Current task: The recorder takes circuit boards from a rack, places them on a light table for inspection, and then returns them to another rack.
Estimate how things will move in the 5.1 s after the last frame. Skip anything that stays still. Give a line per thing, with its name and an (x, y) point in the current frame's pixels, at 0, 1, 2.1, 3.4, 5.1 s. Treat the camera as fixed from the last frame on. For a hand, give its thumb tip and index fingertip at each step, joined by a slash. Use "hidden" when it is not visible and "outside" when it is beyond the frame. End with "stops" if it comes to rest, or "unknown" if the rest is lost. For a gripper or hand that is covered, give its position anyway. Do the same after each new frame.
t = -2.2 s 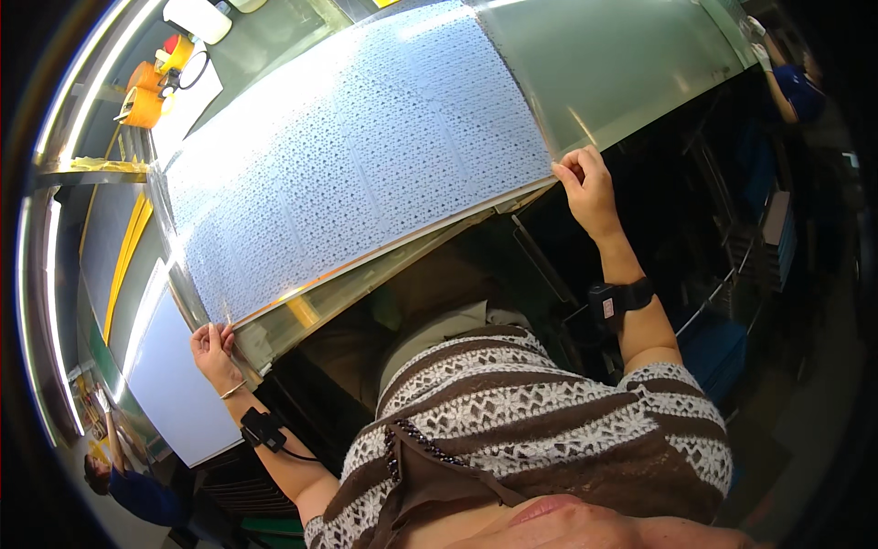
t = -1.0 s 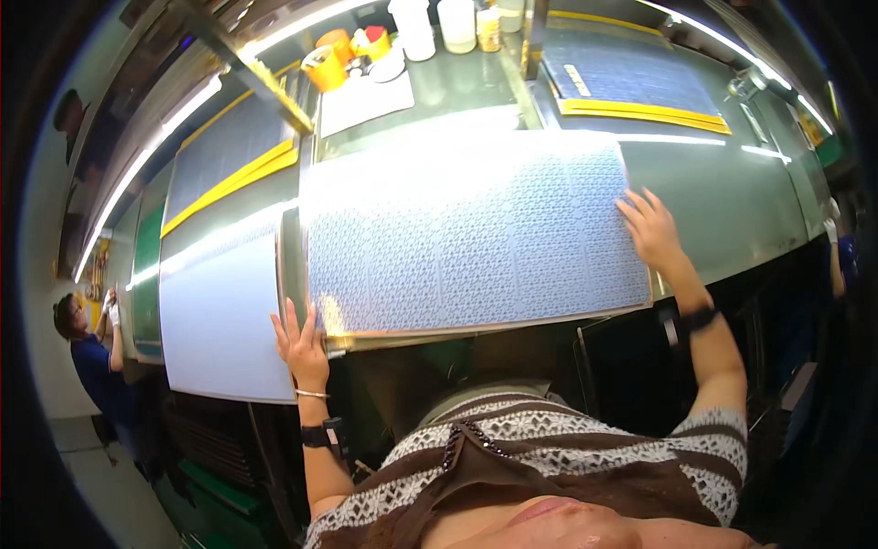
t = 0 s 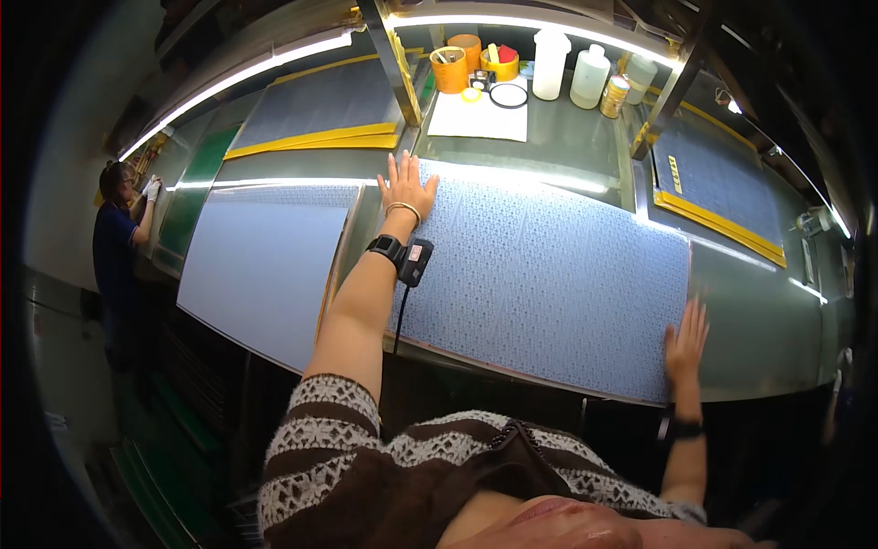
light blue circuit board: (549, 274) (605, 162) (552, 297) stops
light blue circuit board: (258, 272) (258, 272) (225, 252) (297, 277) (250, 286)
transparent circuit pattern film: hidden hidden hidden (236, 284) (554, 296)
left hand: (435, 178)/(413, 156) (273, 352)/(297, 368) (292, 421)/(314, 434) (266, 315)/(282, 305) (384, 179)/(389, 178)
right hand: (669, 327)/(691, 304) (779, 158)/(767, 149) (317, 191)/(307, 189) (266, 240)/(273, 240) (676, 402)/(679, 407)

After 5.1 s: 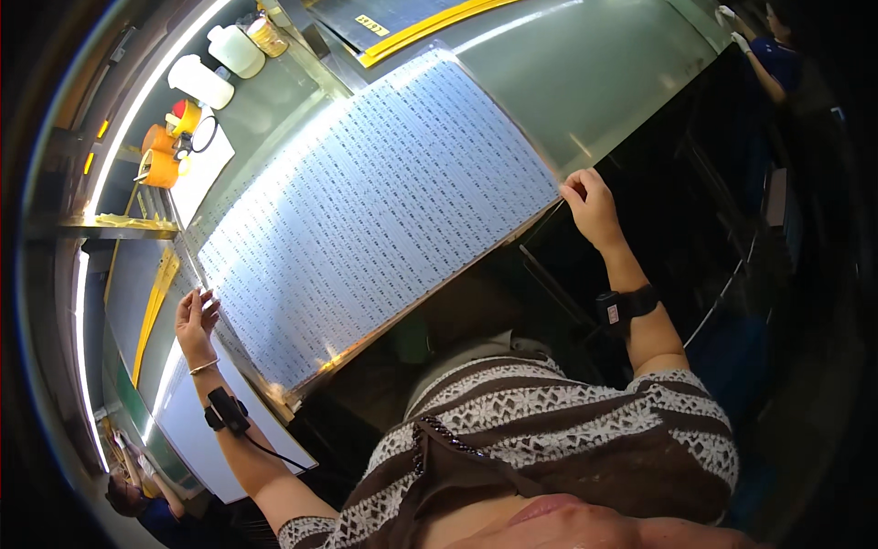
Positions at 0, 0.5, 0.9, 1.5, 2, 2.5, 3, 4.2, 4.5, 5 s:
light blue circuit board: (377, 220) (377, 220) (377, 220) (377, 220) (377, 220) (377, 220) (390, 236) (94, 218) (37, 253) hidden
light blue circuit board: (206, 425) (206, 425) (206, 425) (206, 425) (206, 425) (206, 425) (206, 425) (206, 425) (235, 406) (226, 454)
transparent circuit pattern film: (377, 220) (366, 214) (384, 214) (376, 223) (385, 225) (385, 225) (393, 231) hidden hidden hidden
left hand: (194, 296)/(198, 289) (206, 279)/(209, 278) (220, 265)/(200, 254) (219, 267)/(212, 255) (229, 267)/(209, 259) (247, 276)/(214, 285) (312, 403)/(320, 406) (161, 474)/(153, 483) (286, 443)/(293, 428) (295, 528)/(285, 515)
right hand: (565, 188)/(572, 190) (576, 190)/(584, 191) (590, 192)/(601, 196) (580, 177)/(573, 148) (456, 71)/(457, 47) (581, 229)/(585, 190) (599, 206)/(581, 197) unknown

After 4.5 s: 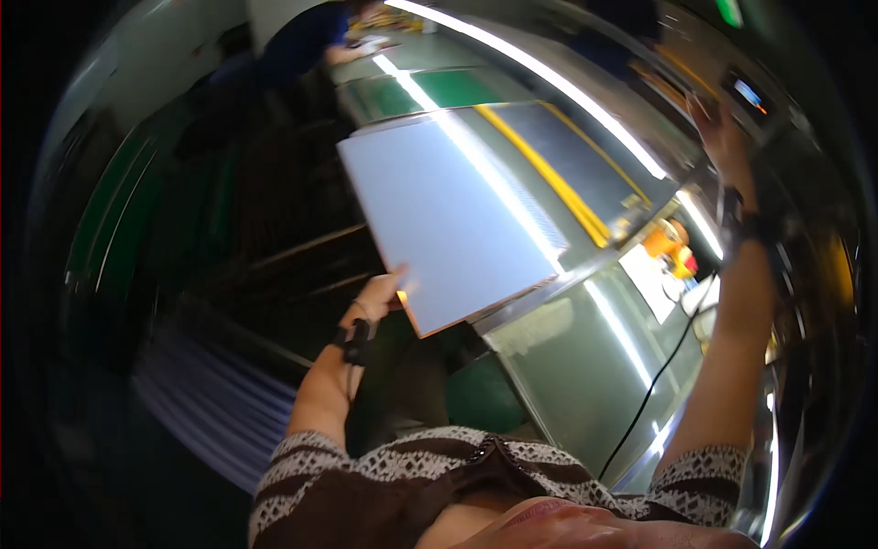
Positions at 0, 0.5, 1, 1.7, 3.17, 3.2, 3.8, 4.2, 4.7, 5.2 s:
light blue circuit board: (446, 220) (440, 210) (286, 255) (270, 328) (238, 320) (239, 321) (242, 318) (245, 318) (268, 355) (268, 355)
left hand: (407, 265)/(414, 277) (381, 268)/(392, 258) (222, 308)/(234, 299) (258, 329)/(280, 320) (262, 333)/(281, 321) (263, 332)/(282, 320) (267, 332)/(272, 328) (265, 332)/(275, 321) (206, 333)/(203, 344) (206, 330)/(204, 333)
right hand: (719, 103)/(705, 92) (581, 202)/(557, 211) (332, 229)/(328, 211) (318, 347)/(306, 331) (282, 338)/(269, 324) (283, 337)/(270, 324) (289, 336)/(277, 323) (284, 333)/(275, 323) (303, 386)/(283, 355) (462, 354)/(452, 333)

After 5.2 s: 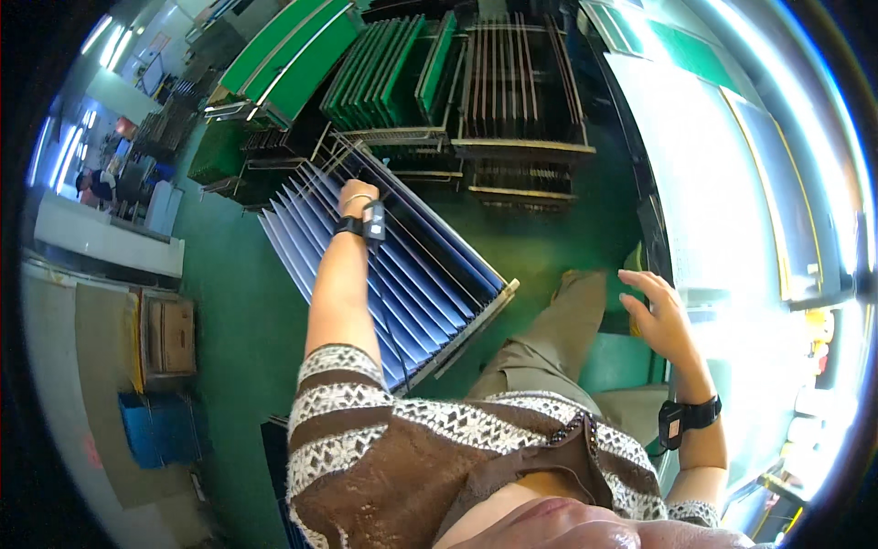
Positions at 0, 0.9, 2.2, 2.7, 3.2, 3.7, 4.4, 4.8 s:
light blue circuit board: (405, 254) (513, 38) (854, 348) (690, 410) stops
light blue circuit board: (693, 178) (693, 178) (693, 178) (693, 178) (663, 167) (732, 117) (652, 172) (652, 170)
transparent circuit pattern film: (693, 178) (693, 178) (693, 178) (693, 178) (663, 168) hidden hidden hidden
transparent circuit pattern film: hidden hidden hidden hidden hidden (735, 112) (653, 172) (652, 170)
left hand: (366, 187)/(362, 190) (231, 133)/(226, 85) unknown
right hand: (628, 301)/(628, 277) (651, 283)/(663, 234) (766, 488)/(794, 455) (632, 545)/(638, 525) (688, 386)/(696, 379) (792, 192)/(785, 194) (606, 267)/(621, 243) (611, 271)/(617, 256)

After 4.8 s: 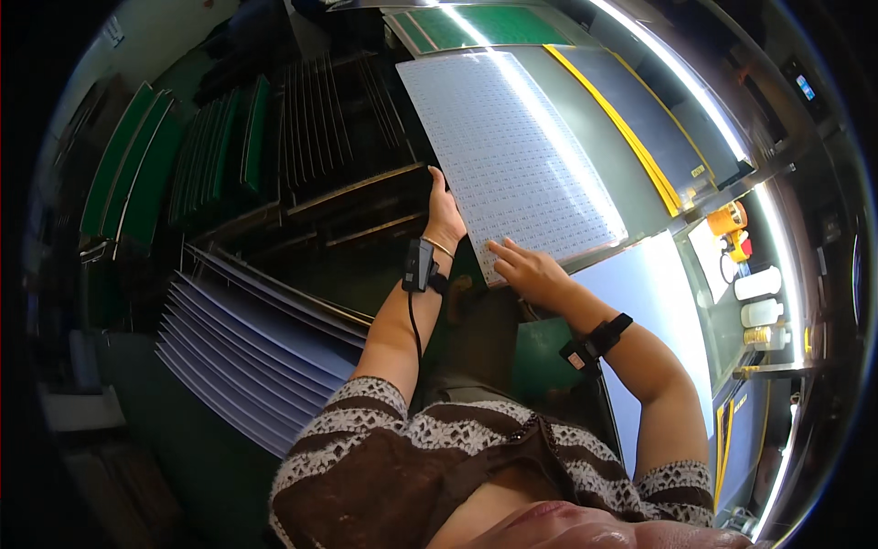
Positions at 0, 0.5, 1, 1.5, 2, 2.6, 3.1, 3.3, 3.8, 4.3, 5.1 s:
light blue circuit board: (510, 162) (518, 160) (517, 163) (521, 166) (525, 145) stops
transparent circuit pattern film: (510, 162) (514, 162) (525, 131) (642, 169) (604, 341) (625, 360) (623, 363) (629, 356) (616, 350) (624, 361) (621, 359)
left hand: (433, 167)/(472, 167) (432, 169)/(473, 169) (475, 174)/(473, 180) (437, 141)/(429, 142) (535, 196)/(531, 201) (636, 185)/(632, 187) (624, 188)/(621, 190) (620, 191)/(618, 190) (620, 208)/(634, 194) (630, 218)/(634, 212) (626, 224)/(631, 201)
right hand: (503, 280)/(503, 263) (506, 280)/(503, 268) (611, 151)/(607, 148) (782, 347)/(787, 330) (621, 465)/(626, 459) (617, 478)/(615, 483) (616, 484)/(615, 489) (626, 484)/(625, 490) (606, 501)/(603, 508) (614, 507)/(625, 507) (644, 465)/(664, 464)

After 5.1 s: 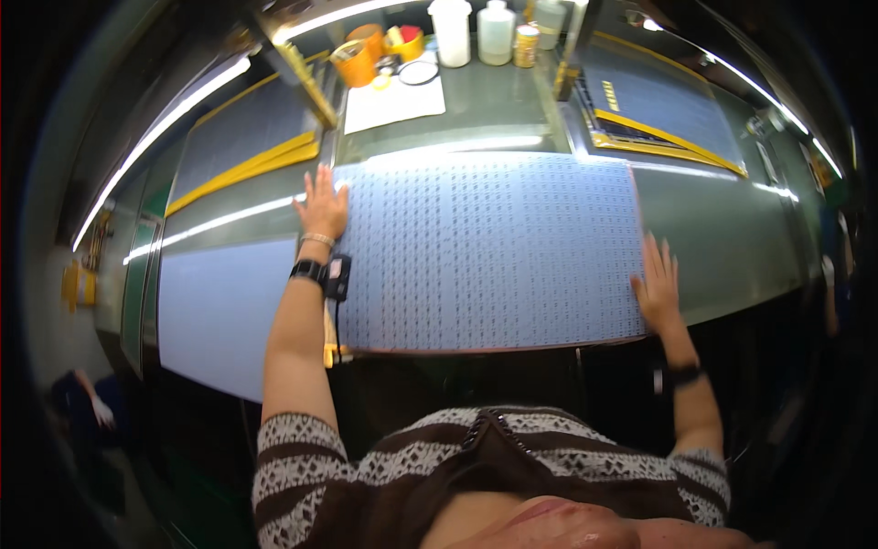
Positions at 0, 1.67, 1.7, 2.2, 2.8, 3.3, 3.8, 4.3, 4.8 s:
light blue circuit board: (491, 251) (506, 231) (510, 227) (313, 514) stops
light blue circuit board: (222, 313) (244, 290) (248, 278) (196, 292) (246, 317) (234, 340) (261, 300) (242, 337) (242, 337)
transparent circuit pattern film: hidden hidden hidden hidden (257, 295) (246, 316) (167, 241) (273, 270) (488, 272)
left hand: (344, 188)/(325, 169) (244, 339)/(246, 330) (244, 340)/(245, 332) (228, 348)/(221, 333) (246, 343)/(248, 319) (247, 352)/(253, 324) (268, 331)/(270, 327) (195, 357)/(222, 310) (293, 237)/(295, 226)
right hand: (632, 276)/(649, 243) (624, 132)/(635, 141) (616, 139)/(626, 147) (334, 179)/(323, 172) (345, 335)/(310, 341) (350, 355)/(342, 358) (144, 122)/(148, 125) (722, 162)/(704, 93) (646, 309)/(645, 307)

